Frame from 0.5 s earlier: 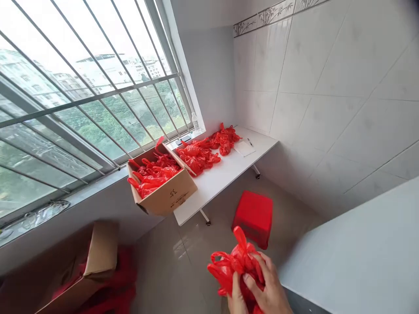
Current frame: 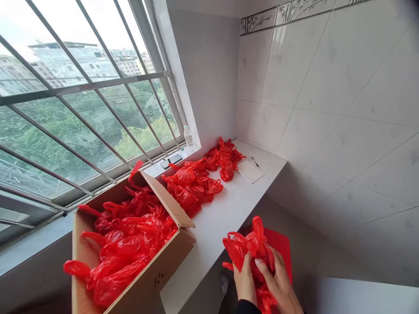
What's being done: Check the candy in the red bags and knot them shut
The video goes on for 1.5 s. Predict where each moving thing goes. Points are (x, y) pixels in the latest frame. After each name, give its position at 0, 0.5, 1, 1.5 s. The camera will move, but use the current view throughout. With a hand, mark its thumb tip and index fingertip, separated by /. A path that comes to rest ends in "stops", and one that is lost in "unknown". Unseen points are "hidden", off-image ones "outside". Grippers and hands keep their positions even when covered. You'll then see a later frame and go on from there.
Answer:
bunch of red plastic bags: (250, 255) (223, 179) (215, 153) (224, 152)
left hand: (246, 252)/(246, 250) (221, 175)/(222, 176) (217, 154)/(214, 155) (228, 156)/(223, 154)
right hand: (262, 262)/(263, 247) (229, 177)/(231, 170) (221, 152)/(222, 147) (229, 145)/(229, 141)

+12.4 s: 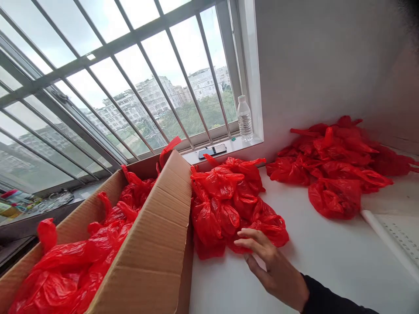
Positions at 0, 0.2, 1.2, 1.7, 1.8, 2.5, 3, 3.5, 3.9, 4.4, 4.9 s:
red plastic bag of candy: (335, 197) (335, 197) (335, 197) (335, 197) (335, 197) (335, 197) (335, 197) (335, 197) (324, 185) (323, 187) (341, 193)
right hand: (248, 256)/(234, 245) (277, 232)/(268, 218) (289, 218)/(283, 207) (291, 215)/(285, 208) (291, 215)/(285, 209) (298, 188)/(294, 181) (294, 174)/(292, 167) (383, 226)/(367, 203) (339, 201)/(329, 190) (323, 197)/(324, 191) (284, 196)/(280, 188)

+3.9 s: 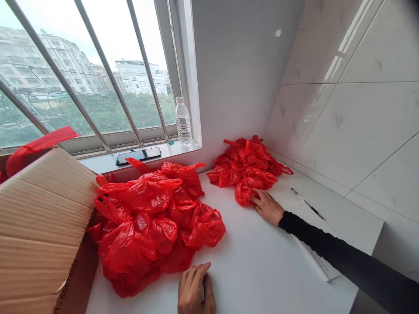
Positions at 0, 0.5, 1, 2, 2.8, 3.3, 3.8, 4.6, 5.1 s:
red plastic bag of candy: (247, 193) (246, 195) (256, 198) (247, 292) outside outside (227, 306) outside outside
left hand: (203, 274)/(211, 266) (204, 278)/(212, 269) (206, 305)/(214, 285) (233, 305)/(232, 280) outside/(219, 309) unknown
right hand: (256, 205)/(250, 197) (247, 203)/(247, 198) (219, 209)/(216, 201) (255, 257)/(246, 252) (252, 295)/(247, 291) (265, 276)/(265, 283) (259, 280)/(257, 278) (272, 276)/(270, 263) (279, 262)/(279, 268)

